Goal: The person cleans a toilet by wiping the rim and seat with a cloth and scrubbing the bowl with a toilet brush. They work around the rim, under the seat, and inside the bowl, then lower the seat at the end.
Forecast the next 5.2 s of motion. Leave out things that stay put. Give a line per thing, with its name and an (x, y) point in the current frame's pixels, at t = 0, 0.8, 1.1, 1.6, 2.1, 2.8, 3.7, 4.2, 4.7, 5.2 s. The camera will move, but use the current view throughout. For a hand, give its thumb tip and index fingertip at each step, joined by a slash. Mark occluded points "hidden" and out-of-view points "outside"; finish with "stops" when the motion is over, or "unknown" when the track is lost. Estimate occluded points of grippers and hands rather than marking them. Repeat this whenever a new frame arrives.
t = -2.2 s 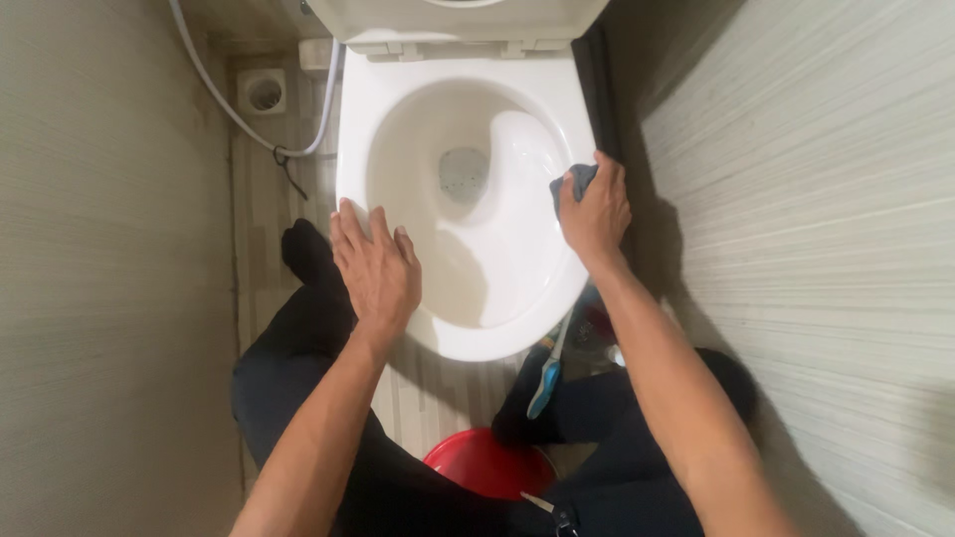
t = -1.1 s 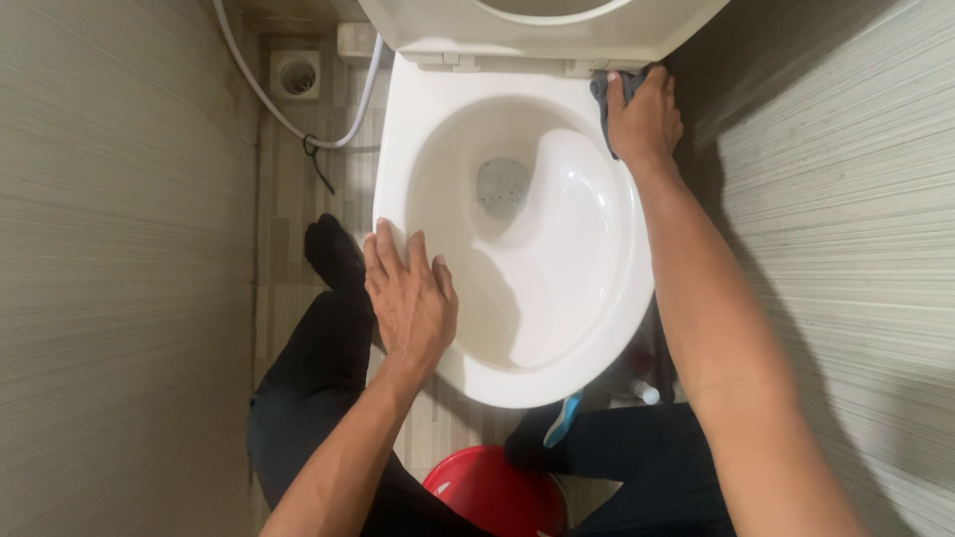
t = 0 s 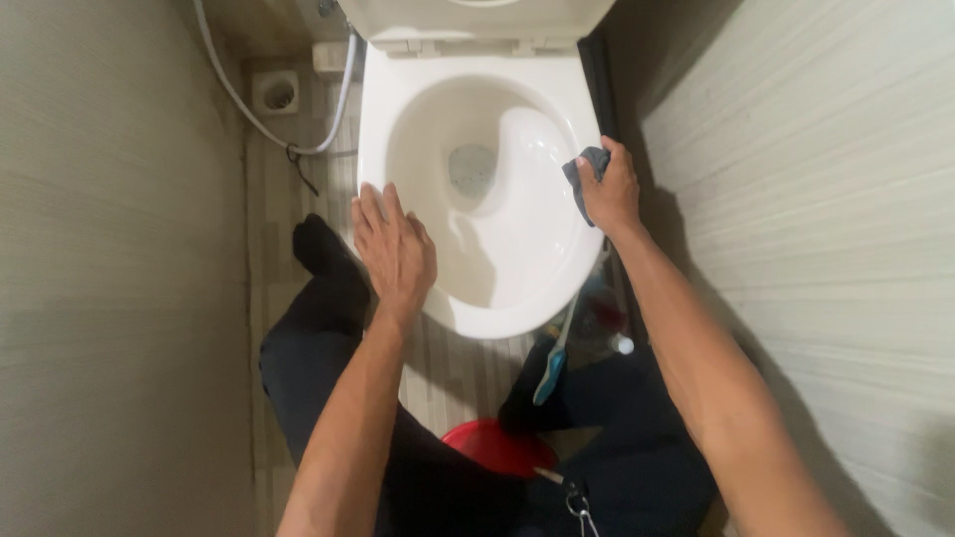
gray and yellow cleaning cloth: (585, 173) (572, 267) (545, 299) (548, 297) (586, 223) (590, 139) (529, 77) (481, 73) (397, 111) (410, 80)
right hand: (581, 160)/(606, 138) (564, 258)/(611, 229) (532, 290)/(594, 265) (532, 293)/(593, 265) (575, 219)/(617, 191) (581, 137)/(614, 112) (514, 84)/(516, 60) (461, 89)/(458, 57) (386, 136)/(379, 112) (411, 103)/(395, 82)

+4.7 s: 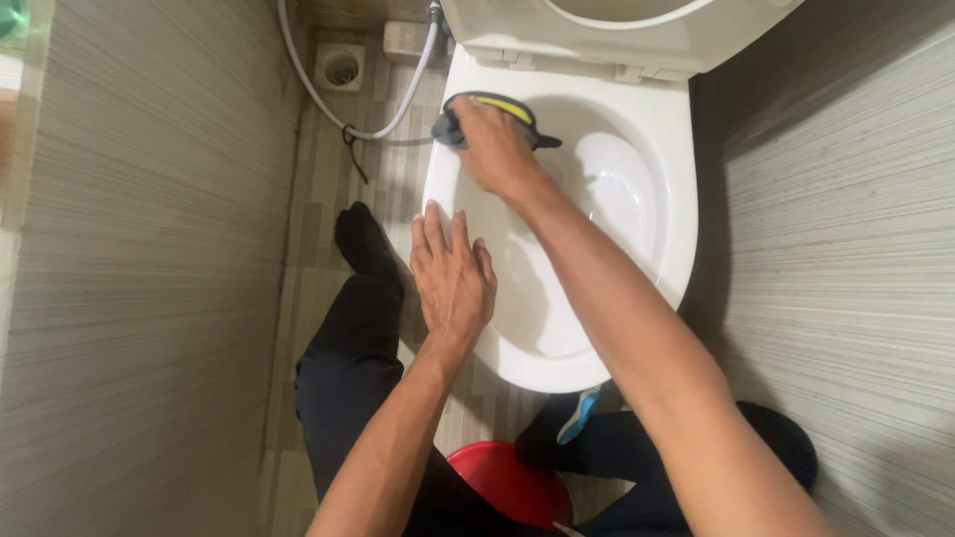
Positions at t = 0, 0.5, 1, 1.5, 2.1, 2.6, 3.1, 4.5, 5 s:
gray and yellow cleaning cloth: (477, 118) (499, 87) (541, 89) (613, 93) (661, 120) (669, 131) (631, 114) (495, 95) (449, 148)
left hand: (480, 246)/(457, 214) (482, 246)/(459, 213) (482, 247)/(461, 212) (482, 247)/(461, 214) (482, 248)/(461, 215) (483, 249)/(461, 216) (485, 249)/(460, 217) (485, 248)/(459, 215) (481, 250)/(432, 204)
right hand: (460, 142)/(458, 115) (493, 111)/(482, 85) (527, 111)/(514, 80) (595, 115)/(586, 79) (652, 138)/(657, 99) (662, 151)/(673, 113) (605, 141)/(617, 91) (482, 130)/(474, 79) (435, 191)/(423, 147)

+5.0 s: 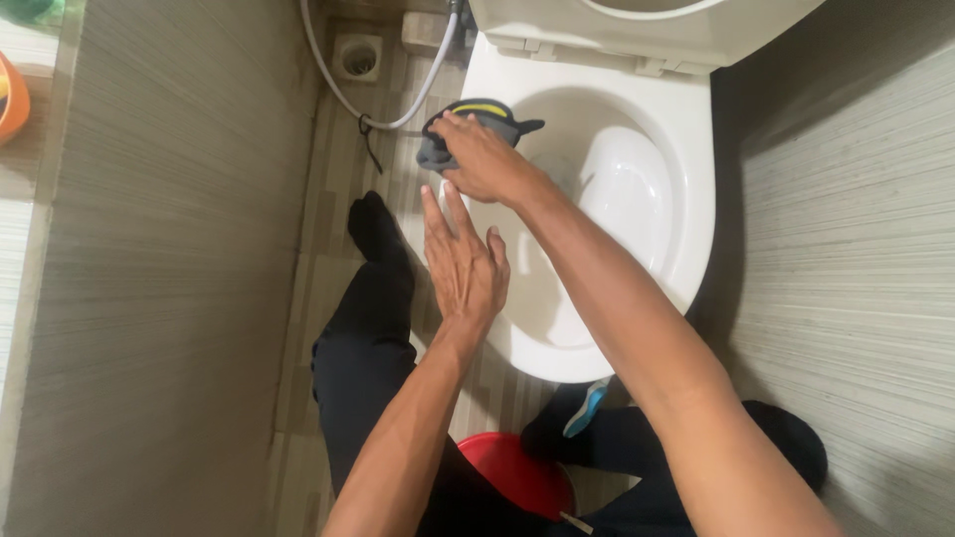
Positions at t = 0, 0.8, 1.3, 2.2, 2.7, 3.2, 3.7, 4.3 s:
gray and yellow cleaning cloth: (463, 131) (523, 81) (611, 82) (688, 122) (708, 189) (705, 251) (684, 315) (614, 403)
left hand: (493, 232)/(445, 184) (497, 233)/(452, 186) (497, 235)/(451, 188) (499, 235)/(453, 189) (509, 234)/(462, 189) (509, 233)/(463, 193) (504, 239)/(461, 204) (539, 390)/(519, 340)
right hand: (447, 174)/(436, 130) (501, 111)/(496, 67) (583, 110)/(586, 68) (669, 141)/(680, 93) (694, 202)/(702, 171) (690, 260)/(711, 220) (662, 327)/(684, 289) (597, 425)/(602, 378)

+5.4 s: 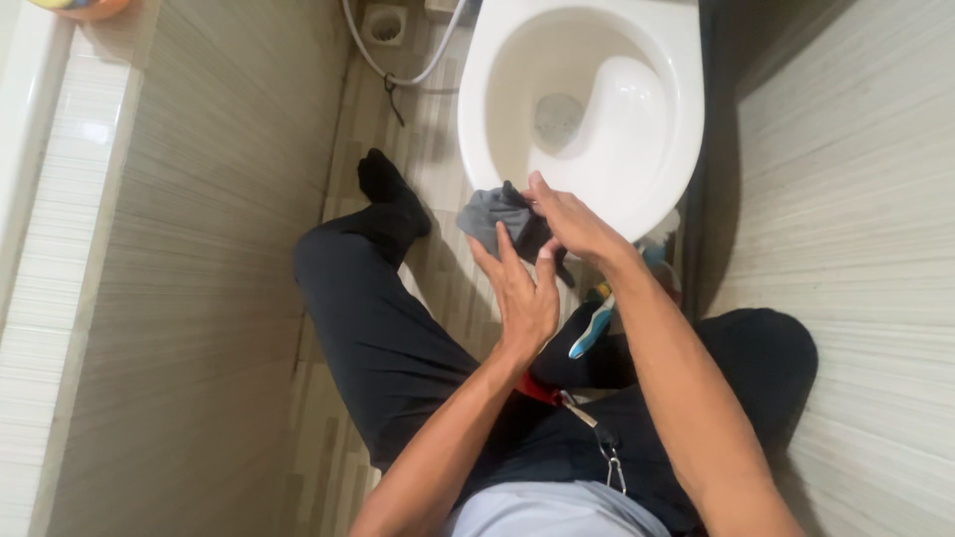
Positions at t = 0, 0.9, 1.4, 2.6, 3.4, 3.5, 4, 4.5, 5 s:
gray and yellow cleaning cloth: (501, 221) (485, 172) (465, 109) outside (461, 68) (460, 83) (466, 147) (489, 204) (534, 239)
left hand: (546, 255)/(496, 222) (503, 190)/(471, 157) (481, 117)/(441, 85) outside (474, 67)/(460, 29) (473, 78)/(456, 42) (476, 146)/(449, 110) (509, 216)/(495, 183) (554, 271)/(556, 240)
right hand: (538, 174)/(527, 192) (671, 143)/(684, 131) (675, 123)/(688, 112) (662, 120)/(680, 108) (671, 116)/(685, 108) (673, 117)/(686, 110) (687, 124)/(691, 120) (680, 172)/(683, 155) (665, 217)/(664, 203)

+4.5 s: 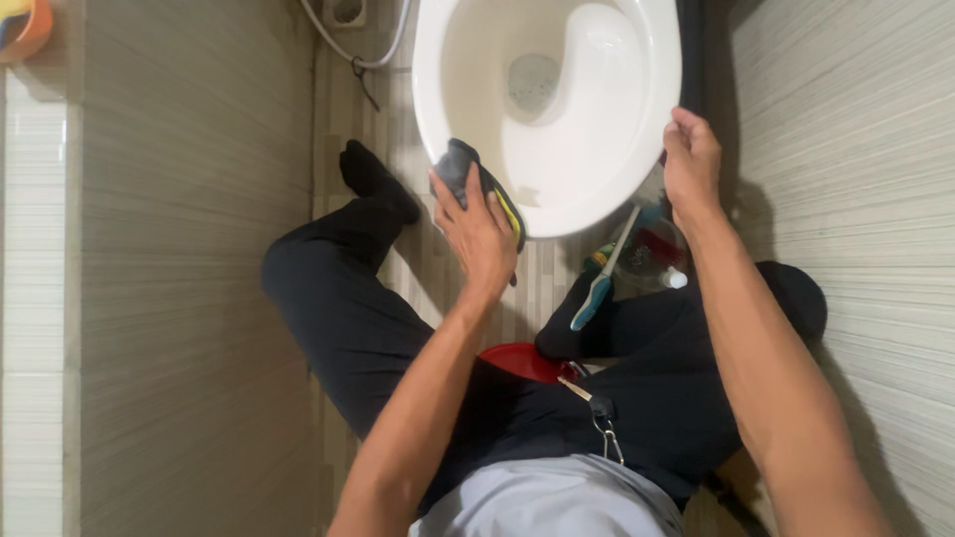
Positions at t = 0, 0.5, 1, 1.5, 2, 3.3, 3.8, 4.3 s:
gray and yellow cleaning cloth: (472, 188) (522, 218) (577, 207) (632, 174) (635, 149) (662, 10) outside outside
left hand: (494, 197)/(475, 165) (546, 248)/(544, 216) (574, 251)/(570, 197) (602, 208)/(597, 138) (516, 118)/(510, 86) (521, 123)/(513, 98) stops
right hand: (670, 127)/(672, 109) (655, 178)/(655, 162) (615, 231)/(612, 205) (618, 193)/(642, 163) (632, 160)/(674, 131) (653, 9)/outside outside outside

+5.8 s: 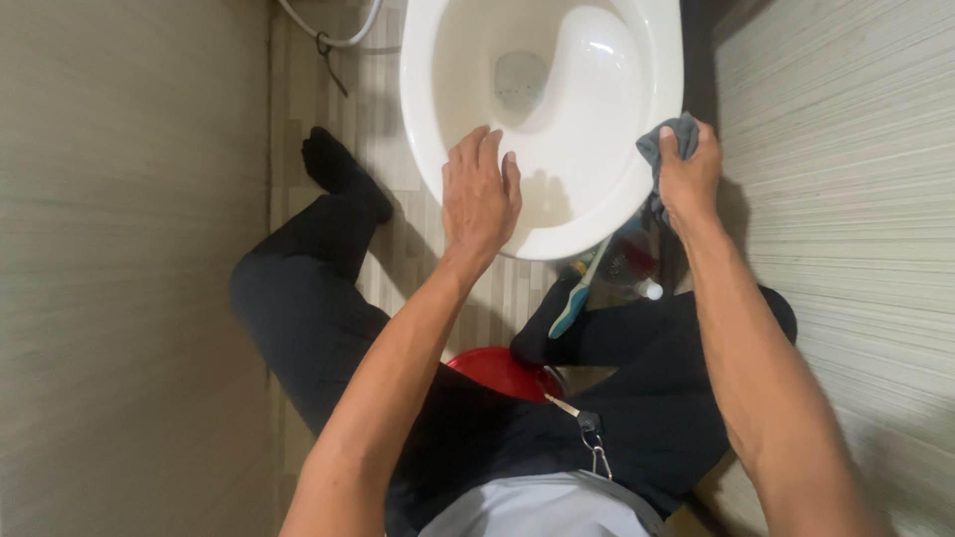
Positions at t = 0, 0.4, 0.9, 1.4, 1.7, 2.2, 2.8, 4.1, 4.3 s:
gray and yellow cleaning cloth: (667, 146) (643, 184) (597, 234) (572, 242) (610, 217) (653, 144) (660, 60) (666, 70) (667, 102)
right hand: (664, 132)/(677, 118) (646, 167)/(663, 160) (606, 212)/(623, 214) (590, 226)/(600, 218) (624, 198)/(634, 192) (661, 129)/(685, 113) (665, 46)/(681, 36) (669, 56)/(684, 44) (667, 90)/(686, 76)

